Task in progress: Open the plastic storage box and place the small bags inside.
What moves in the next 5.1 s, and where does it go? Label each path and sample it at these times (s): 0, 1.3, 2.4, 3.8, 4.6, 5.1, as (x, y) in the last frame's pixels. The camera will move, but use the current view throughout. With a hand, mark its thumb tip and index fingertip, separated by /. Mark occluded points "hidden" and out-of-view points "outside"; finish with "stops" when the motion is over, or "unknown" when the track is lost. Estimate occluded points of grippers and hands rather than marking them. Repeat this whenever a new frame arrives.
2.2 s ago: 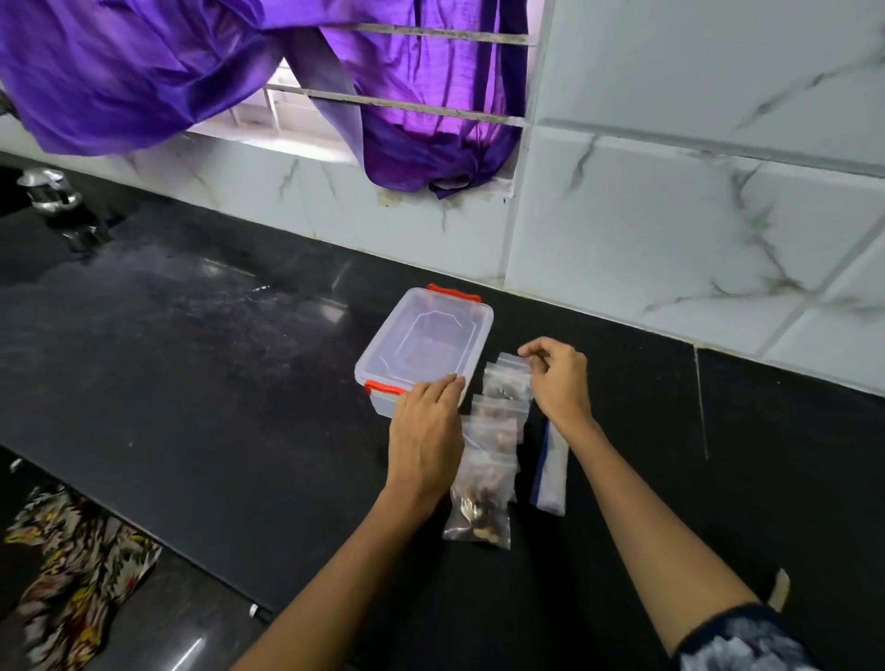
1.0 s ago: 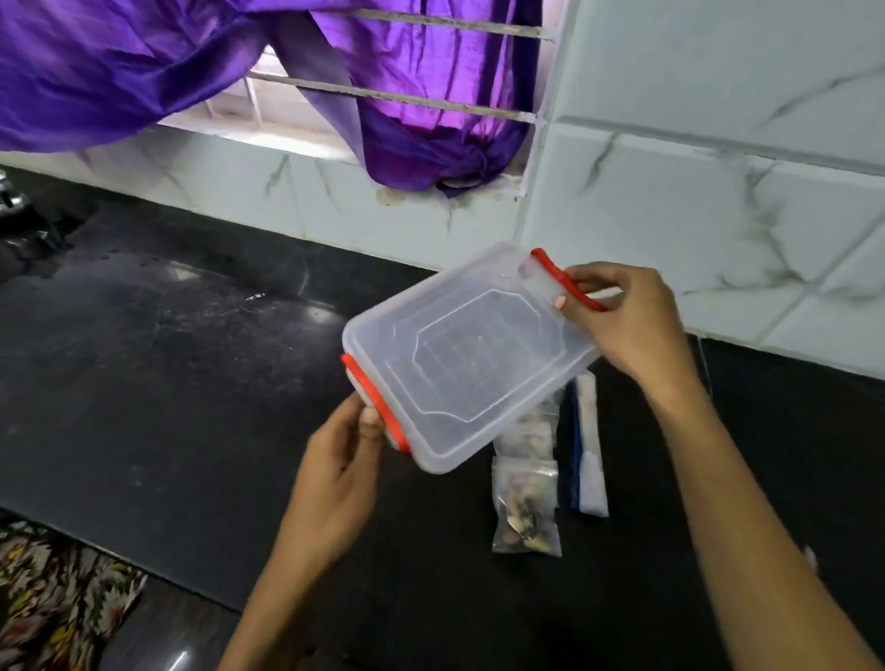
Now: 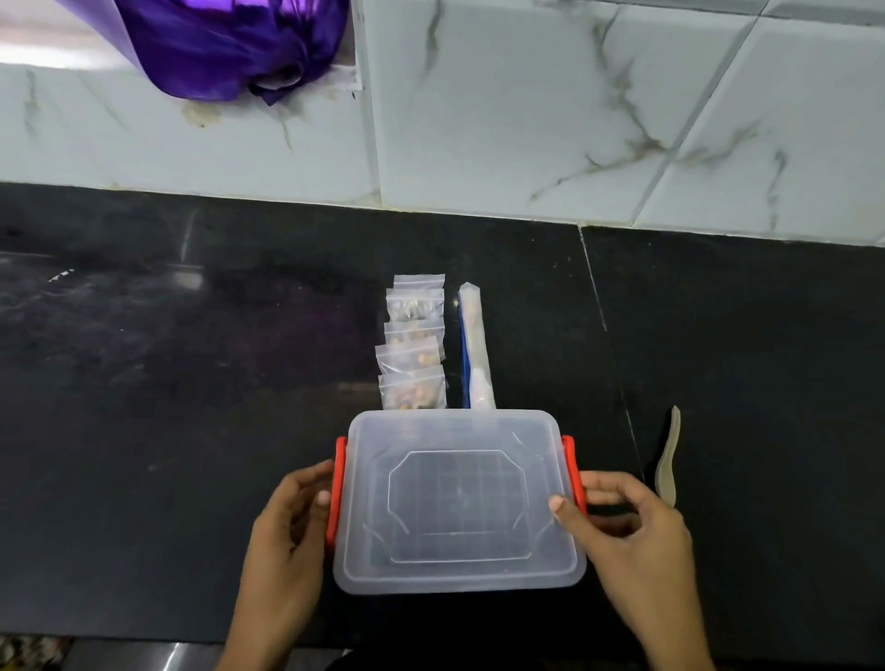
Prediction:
clear plastic storage box with red latches: (458, 504) (458, 490) (471, 516) (474, 503) stops
clear plastic lid: (458, 501) (462, 490) (475, 518) (480, 490) (258, 458) (262, 464)
left hand: (328, 488)/(346, 464) (357, 466)/(348, 438) (341, 497)/(378, 527) (325, 481)/(339, 486) (257, 592)/(259, 562) (251, 587)/(254, 569)
right hand: (547, 500)/(569, 482) (564, 471)/(572, 459) (585, 494)/(568, 508) (607, 467)/(595, 470) (308, 362)/(295, 354) (308, 374)/(303, 357)

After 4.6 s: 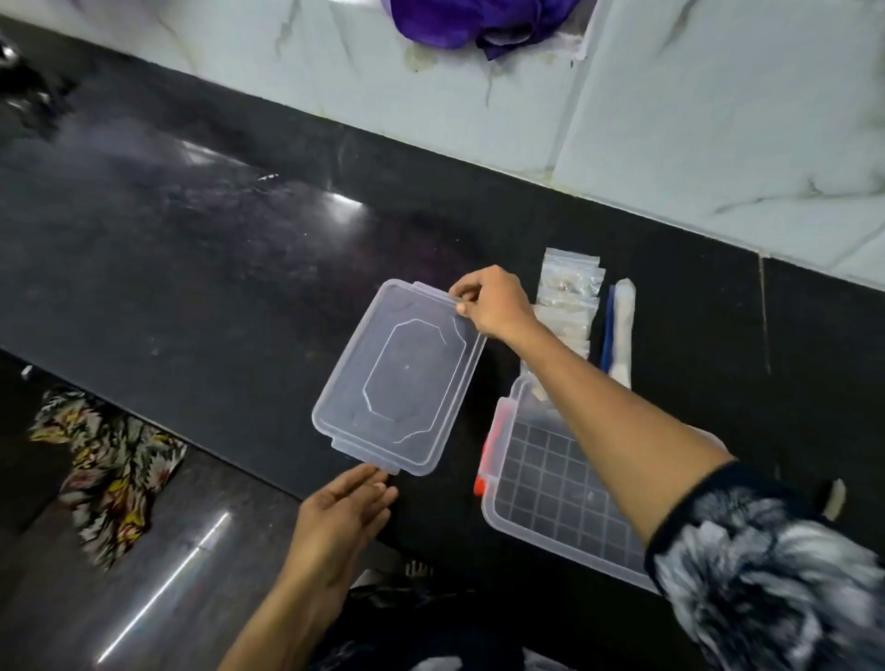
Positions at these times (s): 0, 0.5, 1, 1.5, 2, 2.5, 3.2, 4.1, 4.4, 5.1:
rolled bag with blue zip: (619, 335) (619, 335) (619, 335) (627, 346) (627, 343) (690, 348) (640, 446) (599, 451) (621, 459) (621, 459)
bunch of small nut bags: (561, 336) (561, 336) (561, 336) (561, 336) (561, 336) (561, 336) (561, 336) (561, 336) (561, 336) (552, 359)
left hand: (382, 487)/(385, 464) (377, 481)/(378, 468) (458, 373)/(458, 340) (650, 347)/(626, 315) (636, 389)/(628, 346) (656, 371)/(680, 334) (543, 482)/(587, 460) (571, 435)/(578, 416) (557, 434)/(582, 418) (523, 369)/(521, 374)
right hand: (461, 306)/(450, 296) (454, 318)/(452, 302) (609, 289)/(601, 271) (655, 327)/(626, 295) (646, 321)/(607, 298) (708, 336)/(707, 325) (689, 472)/(696, 457) (634, 482)/(625, 448) (665, 442)/(651, 417) (562, 371)/(574, 385)

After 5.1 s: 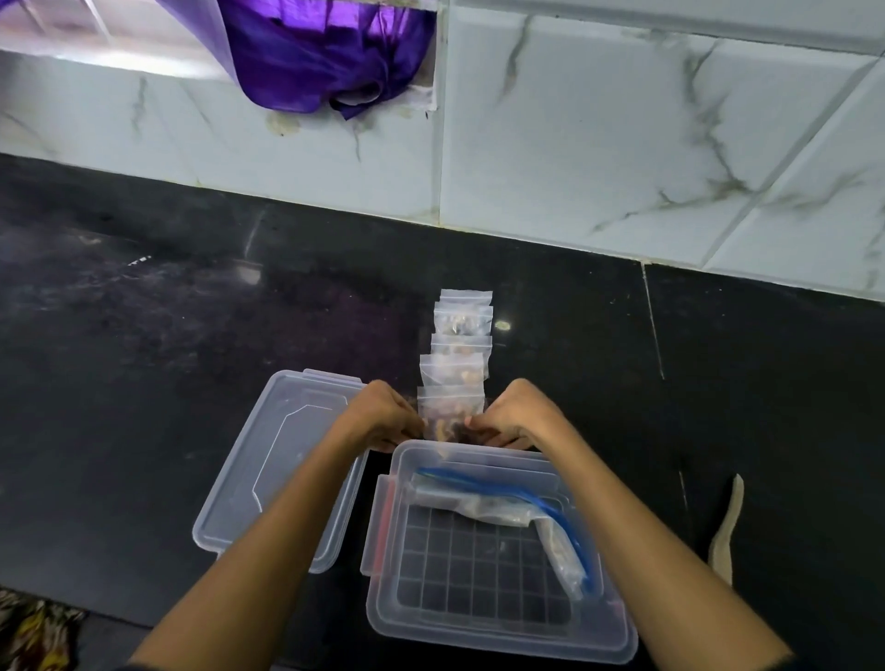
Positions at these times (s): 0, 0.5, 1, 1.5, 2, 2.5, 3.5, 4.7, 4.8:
bunch of small nut bags: (451, 408) (454, 394) (463, 399) (480, 384) (468, 390) (466, 393) (469, 565) (444, 543) (444, 543)
bunch of small nut bags: (462, 329) (462, 329) (462, 329) (462, 329) (462, 329) (462, 329) (462, 329) (477, 355) (466, 351)
left hand: (421, 426)/(420, 431) (442, 399)/(437, 400) (448, 408)/(434, 396) (452, 379)/(450, 353) (448, 389)/(440, 369) (442, 399)/(440, 386) (421, 526)/(422, 505) (451, 370)/(453, 366) (443, 356)/(441, 348)
right hand: (462, 419)/(479, 430) (465, 381)/(484, 401) (478, 385)/(483, 403) (501, 377)/(499, 373) (483, 382)/(479, 375) (482, 381)/(482, 381) (462, 526)/(470, 542) (486, 356)/(491, 354) (477, 345)/(487, 337)

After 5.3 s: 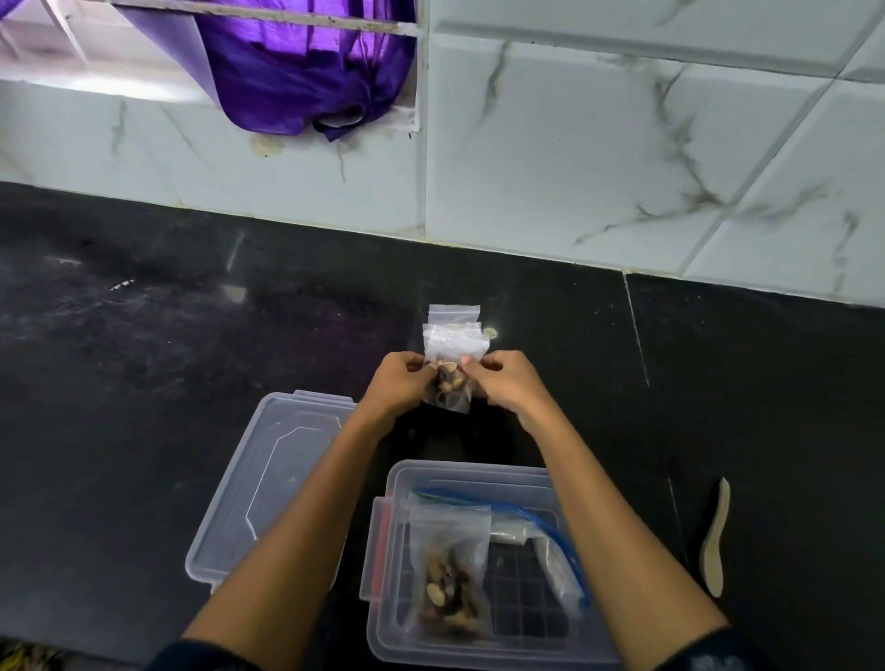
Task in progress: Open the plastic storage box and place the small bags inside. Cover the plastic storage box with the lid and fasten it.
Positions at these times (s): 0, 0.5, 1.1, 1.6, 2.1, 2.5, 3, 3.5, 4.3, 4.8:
clear plastic lid: (272, 484) (272, 484) (272, 484) (272, 484) (272, 484) (272, 484) (272, 484) (272, 484) (272, 484) (291, 486)
bunch of small nut bags: (452, 368) (503, 557) (501, 571) (505, 580) (507, 594) stops
single small nut bag: (454, 313) (454, 313) (454, 313) (454, 313) (454, 313) (454, 326) (472, 346) (483, 550) (467, 554) (467, 554)
left hand: (434, 366)/(438, 372) (483, 545)/(482, 555) (468, 551)/(462, 544) (496, 549)/(467, 531) (421, 329)/(423, 332) (438, 343)/(437, 341) (465, 386)/(467, 366) (433, 548)/(434, 501) (344, 515)/(350, 485) (236, 596)/(220, 588)
right hand: (461, 356)/(465, 374) (532, 557)/(519, 572) (524, 569)/(535, 550) (527, 536)/(543, 521) (480, 323)/(483, 322) (453, 343)/(450, 350) (508, 351)/(486, 337) (512, 515)/(504, 494) (439, 452)/(431, 433) (313, 424)/(323, 400)

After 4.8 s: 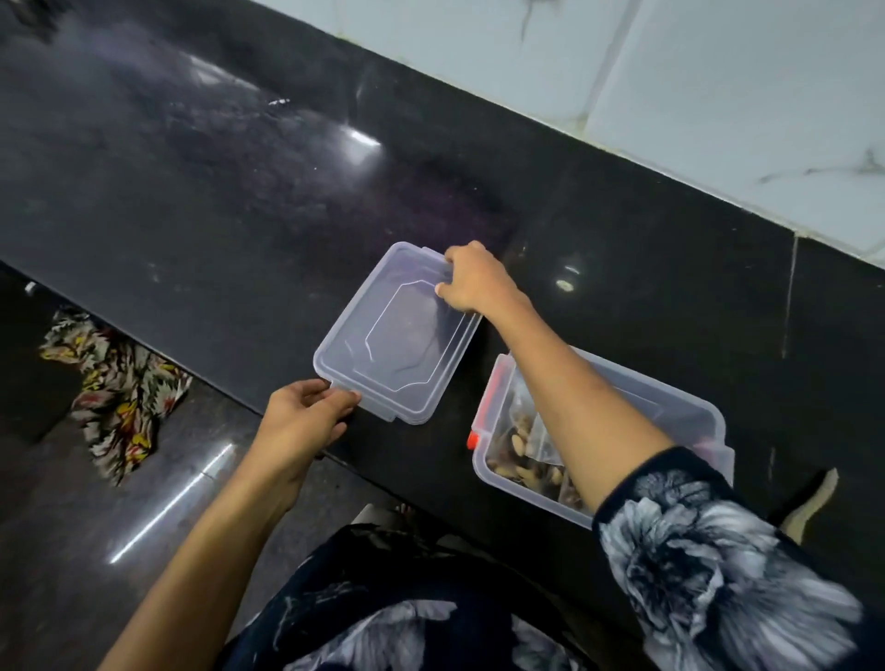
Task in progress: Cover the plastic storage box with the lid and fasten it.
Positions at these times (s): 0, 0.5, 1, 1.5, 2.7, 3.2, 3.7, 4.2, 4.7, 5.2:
clear plastic storage box with red latches: (595, 443) (595, 443) (595, 443) (595, 443) (608, 447) (611, 450) (603, 447) (611, 448) (611, 449) (619, 451)
clear plastic lid: (402, 331) (434, 273) (591, 425) (598, 442) (611, 443) (614, 446) (606, 443) (614, 445) (614, 445) (623, 447)
left hand: (356, 395)/(337, 387) (337, 335)/(349, 318) (504, 388)/(508, 353) (510, 384)/(516, 340) (533, 383)/(501, 383) (533, 382)/(520, 395) (527, 384)/(512, 344) (534, 385)/(516, 342) (533, 386)/(516, 342) (500, 376)/(520, 367)
right hand: (437, 282)/(448, 265) (499, 202)/(511, 181) (711, 448)/(725, 456) (712, 482)/(738, 447) (711, 482)/(739, 440) (704, 481)/(745, 452) (709, 479)/(661, 490) (717, 488)/(765, 478) (716, 487)/(749, 469) (677, 577)/(691, 475)

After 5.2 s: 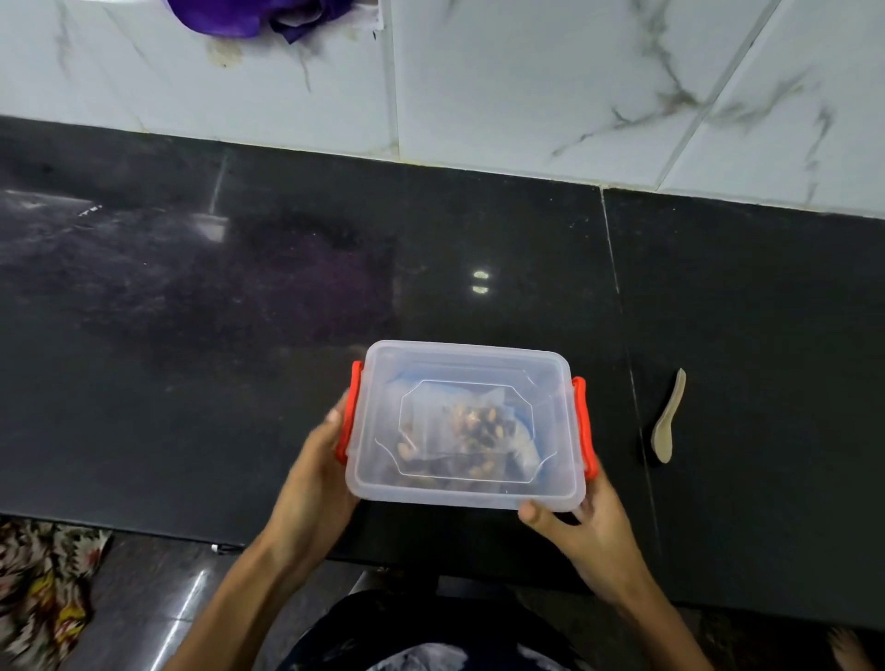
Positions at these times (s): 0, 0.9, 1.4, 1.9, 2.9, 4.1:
clear plastic storage box with red latches: (466, 427) (446, 300) (424, 249) (424, 249) (441, 258) (441, 258)
clear plastic lid: (466, 423) (444, 294) (423, 241) (424, 240) (443, 243) (443, 243)
beige spoon: (668, 416) (668, 416) (668, 416) (668, 416) (668, 416) (584, 395)
left hand: (344, 402)/(374, 385) (367, 352)/(374, 345) (421, 332)/(364, 255) (421, 315)/(368, 245) (571, 415)/(550, 326) (531, 402)/(501, 321)
right hand: (528, 520)/(548, 422) (534, 281)/(515, 261) (465, 187)/(455, 196) (463, 186)/(459, 192) (630, 398)/(633, 368) (597, 386)/(608, 374)

